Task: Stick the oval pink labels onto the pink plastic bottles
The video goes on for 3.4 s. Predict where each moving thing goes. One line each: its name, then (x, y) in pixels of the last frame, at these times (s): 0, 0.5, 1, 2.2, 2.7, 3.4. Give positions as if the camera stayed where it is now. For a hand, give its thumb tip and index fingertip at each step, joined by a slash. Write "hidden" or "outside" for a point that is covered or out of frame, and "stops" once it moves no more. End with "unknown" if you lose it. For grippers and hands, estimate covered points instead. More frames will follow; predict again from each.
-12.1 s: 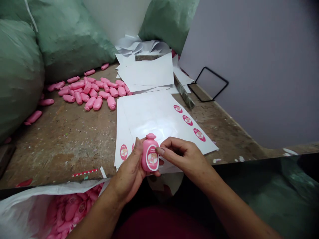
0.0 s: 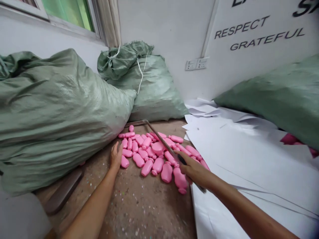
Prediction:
black pen-shaped tool: (181, 159) (233, 195) hidden outside hidden hidden
L-shaped metal bar: (163, 142) (184, 166) (252, 205) (236, 234) outside outside
pile of pink plastic bottles: (154, 154) (155, 157) (158, 188) (147, 214) stops
pink plastic bottle: (180, 179) (180, 179) outside outside stops
left hand: (122, 145)/(119, 142) (119, 147)/(116, 144) (129, 204)/(127, 187) unknown
right hand: (182, 168)/(174, 151) (237, 213)/(207, 176) outside outside outside unknown

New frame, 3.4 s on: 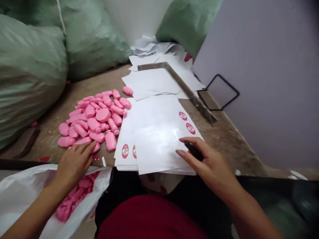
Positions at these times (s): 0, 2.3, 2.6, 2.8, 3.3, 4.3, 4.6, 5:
black pen-shaped tool: (194, 151) hidden (220, 168) (198, 148) (199, 150) (193, 145) stops
pink plastic bottle: (95, 147) hidden (164, 148) (158, 146) (171, 131) (170, 130) (171, 131) (168, 130)

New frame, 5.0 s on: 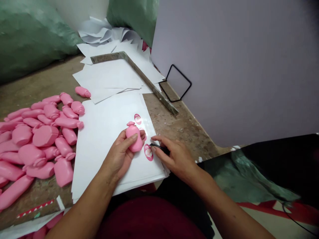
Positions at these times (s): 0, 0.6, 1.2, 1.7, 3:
black pen-shaped tool: (160, 148) (175, 148) (163, 148) (163, 147) (165, 150)
pink plastic bottle: (134, 137) (138, 142) (144, 153) (144, 151) (144, 156)
oval pink label: (149, 153) (158, 155) (146, 157) stops
left hand: (138, 133)/(137, 128) (145, 139)/(140, 129) (131, 136)/(146, 135) (132, 137)/(146, 134) (137, 144)/(147, 140)
right hand: (153, 148)/(150, 142) (159, 149)/(159, 150) (149, 150)/(156, 139) (150, 149)/(156, 138) (150, 152)/(155, 144)

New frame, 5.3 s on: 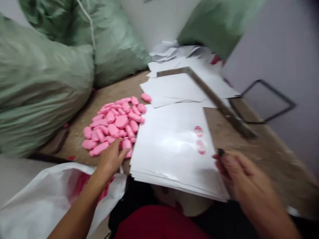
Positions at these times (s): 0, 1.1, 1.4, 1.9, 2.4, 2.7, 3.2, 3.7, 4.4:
black pen-shaped tool: hidden (216, 146) (215, 146) (213, 161) (249, 160) (234, 169) (230, 169) (230, 166) (236, 167)
pink plastic bottle: (127, 147) (203, 155) (203, 155) (189, 129) (191, 140) (199, 163) (201, 167) (202, 165) (204, 169)
oval pink label: (201, 147) (201, 147) (201, 147) (201, 149) (217, 162) (207, 172) (203, 173) stops
left hand: (125, 148)/(121, 143) (190, 156)/(203, 153) (189, 157)/(203, 154) (199, 131)/(193, 133) (204, 141)/(197, 135) (194, 143)/(205, 149) (193, 145)/(206, 153) (198, 148)/(210, 155) (222, 178)/(213, 161)

